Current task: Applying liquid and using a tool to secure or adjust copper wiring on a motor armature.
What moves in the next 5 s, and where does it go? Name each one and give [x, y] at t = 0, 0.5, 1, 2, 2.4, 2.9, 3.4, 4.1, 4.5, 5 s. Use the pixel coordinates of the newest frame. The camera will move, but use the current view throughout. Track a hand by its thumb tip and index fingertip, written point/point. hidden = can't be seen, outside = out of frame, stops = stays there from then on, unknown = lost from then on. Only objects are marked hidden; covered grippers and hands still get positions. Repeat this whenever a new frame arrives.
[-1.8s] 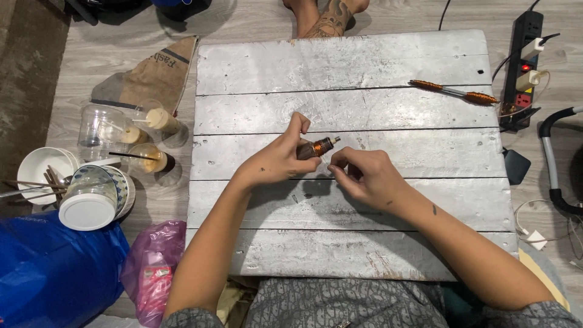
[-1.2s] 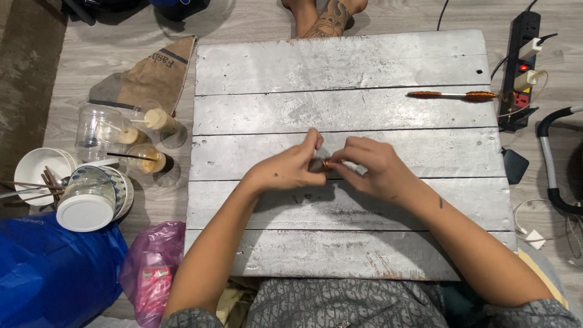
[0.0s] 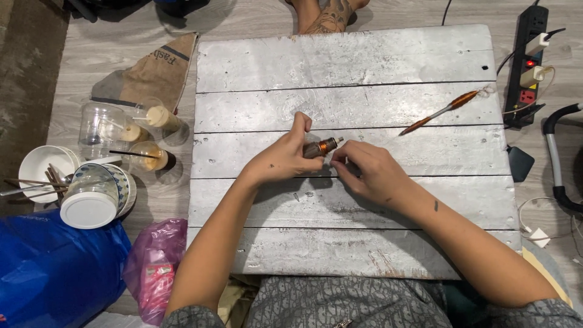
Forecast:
dark-handled tool with copper winding: [312, 150] [323, 176] [310, 148] [316, 156] [314, 146] [317, 152] [323, 176] [313, 141] [314, 136] [274, 121]
pen-shaped silver rod with copper-coloured ends: [440, 112] [420, 123] [401, 134] [389, 138] [384, 145] [381, 144] [386, 138] [385, 152] [381, 148] [405, 122]
left hand: [327, 159]/[310, 134] [330, 190]/[328, 157] [324, 158]/[309, 131] [329, 170]/[316, 140] [328, 155]/[312, 128] [328, 164]/[314, 131] [328, 191]/[327, 161] [333, 140]/[333, 145] [327, 131]/[329, 141] [283, 108]/[291, 113]
right hand: [335, 165]/[335, 162] [340, 150]/[341, 148] [336, 164]/[334, 164] [335, 162]/[335, 160] [339, 154]/[338, 151] [341, 150]/[347, 153] [343, 152]/[341, 151] [342, 148]/[333, 146] [339, 146]/[335, 141] [361, 131]/[358, 117]

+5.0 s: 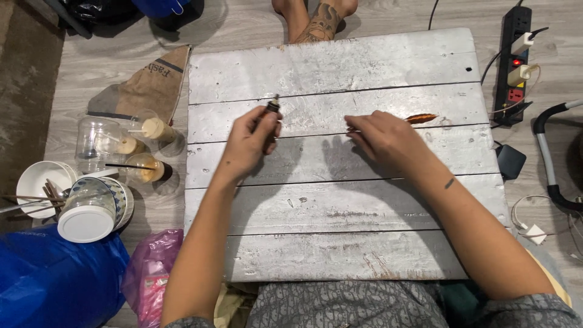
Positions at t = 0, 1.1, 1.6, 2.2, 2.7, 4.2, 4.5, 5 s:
dark-handled tool with copper winding: [265, 128] [119, 164] [269, 159] [298, 152] [300, 156] [299, 165] [313, 185] [309, 170]
pen-shaped silver rod with copper-coloured ends: [392, 124] [413, 67] [410, 90] [393, 85] stops
left hand: [273, 115]/[282, 119] [113, 143]/[130, 145] [285, 153]/[291, 164] [314, 147]/[313, 157] [321, 159]/[317, 152] [312, 178]/[300, 144] [322, 199]/[316, 165] [323, 185]/[312, 155]
right hand: [351, 134]/[348, 121] [375, 95]/[370, 89] [380, 121]/[365, 103] [328, 152]/[318, 156] [325, 164]/[328, 167] [331, 168]/[327, 171] [331, 161]/[329, 160] [331, 172]/[328, 172]

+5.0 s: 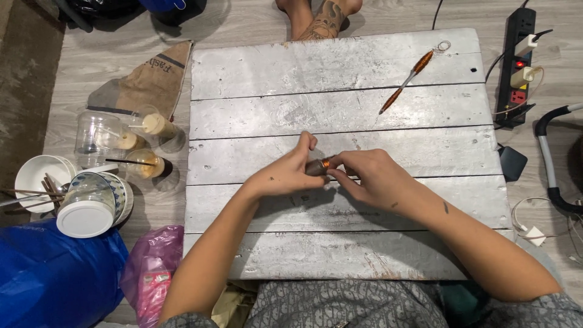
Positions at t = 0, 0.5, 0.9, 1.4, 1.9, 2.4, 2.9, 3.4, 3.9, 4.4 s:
dark-handled tool with copper winding: [312, 169] [300, 162] [320, 189] [309, 160] [307, 157] [317, 177] [312, 155] [311, 150] [306, 145] [296, 145]
pen-shaped silver rod with copper-coloured ends: [406, 82] [406, 82] [406, 82] [406, 82] [406, 82] [406, 82] [393, 91] [387, 94] [387, 95] [383, 98]
left hand: [325, 183]/[314, 153] [313, 173]/[302, 138] [325, 204]/[321, 172] [325, 173]/[309, 146] [319, 167]/[306, 137] [330, 193]/[322, 159] [326, 166]/[323, 143] [326, 149]/[328, 156] [317, 140]/[325, 145] [307, 135]/[314, 140]
right hand: [334, 171]/[331, 170] [333, 167]/[328, 165] [337, 157]/[335, 154] [334, 168]/[331, 164] [335, 165]/[333, 162] [340, 155]/[338, 153] [334, 158]/[333, 154] [332, 162]/[333, 154] outside [386, 104]/[377, 95]

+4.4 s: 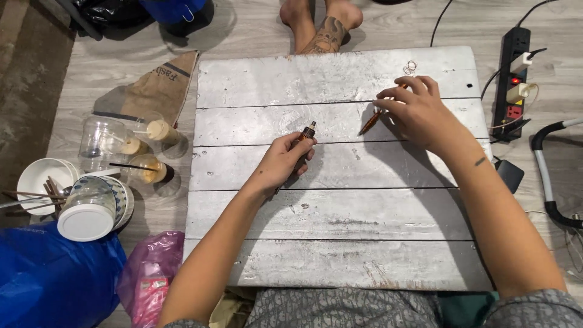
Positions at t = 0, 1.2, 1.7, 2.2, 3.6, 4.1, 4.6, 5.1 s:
dark-handled tool with copper winding: [299, 150] [173, 121] [117, 130] [122, 130] [318, 181] [317, 185] [314, 183] [313, 181]
pen-shaped silver rod with copper-coloured ends: [383, 108] [427, 88] [427, 88] [430, 86] [434, 92] stops
left hand: [310, 141]/[316, 147] [162, 96]/[172, 97] [96, 108]/[106, 110] [103, 105]/[111, 106] [322, 163]/[338, 151] [330, 186]/[326, 164] [319, 180]/[320, 153] [319, 176]/[318, 157]
right hand: [387, 114]/[378, 104] [422, 87]/[410, 85] [421, 87]/[415, 80] [423, 86]/[416, 79] [342, 169]/[345, 166] [343, 178]/[340, 175] [339, 180]/[337, 177] [338, 179]/[336, 177]

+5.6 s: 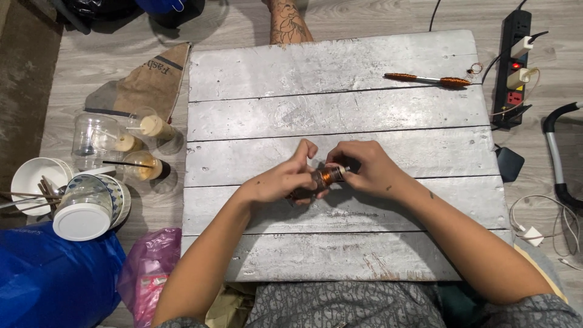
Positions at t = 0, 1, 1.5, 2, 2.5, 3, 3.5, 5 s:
dark-handled tool with copper winding: [312, 183] [306, 174] [307, 177] [304, 164] [315, 183] [304, 160] [304, 151] [206, 115]
pen-shaped silver rod with copper-coloured ends: [427, 80] [427, 80] [427, 97] [426, 99] [418, 109] [395, 115] [395, 118] [416, 97]
left hand: [314, 181]/[319, 156] [309, 171]/[312, 145] [315, 170]/[314, 150] [310, 159]/[306, 134] [320, 180]/[325, 156] [309, 156]/[308, 138] [315, 150]/[321, 153] [198, 95]/[208, 93]
right hand: [331, 171]/[329, 166] [334, 169]/[331, 165] [331, 167]/[331, 164] [331, 163]/[328, 162] [336, 154]/[333, 152] [330, 164]/[328, 162] [326, 162]/[324, 159] [413, 97]/[401, 92]

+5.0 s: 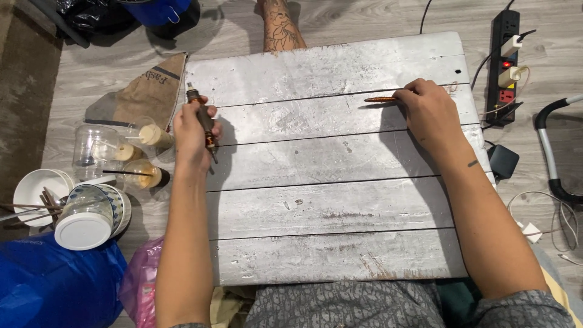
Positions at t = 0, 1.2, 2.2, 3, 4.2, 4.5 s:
dark-handled tool with copper winding: [202, 121] [168, 139] [305, 159] [311, 179] [299, 168] [307, 185]
pen-shaped silver rod with copper-coloured ends: [407, 97] [395, 105] stops
left hand: [194, 102]/[203, 100] [166, 116]/[178, 117] [324, 159]/[324, 154] [321, 188]/[314, 162] [309, 179]/[297, 151] [316, 197]/[310, 165]
right hand: [405, 98]/[393, 93] [393, 108]/[386, 108] [327, 163]/[327, 163] [335, 182]/[327, 181] stops

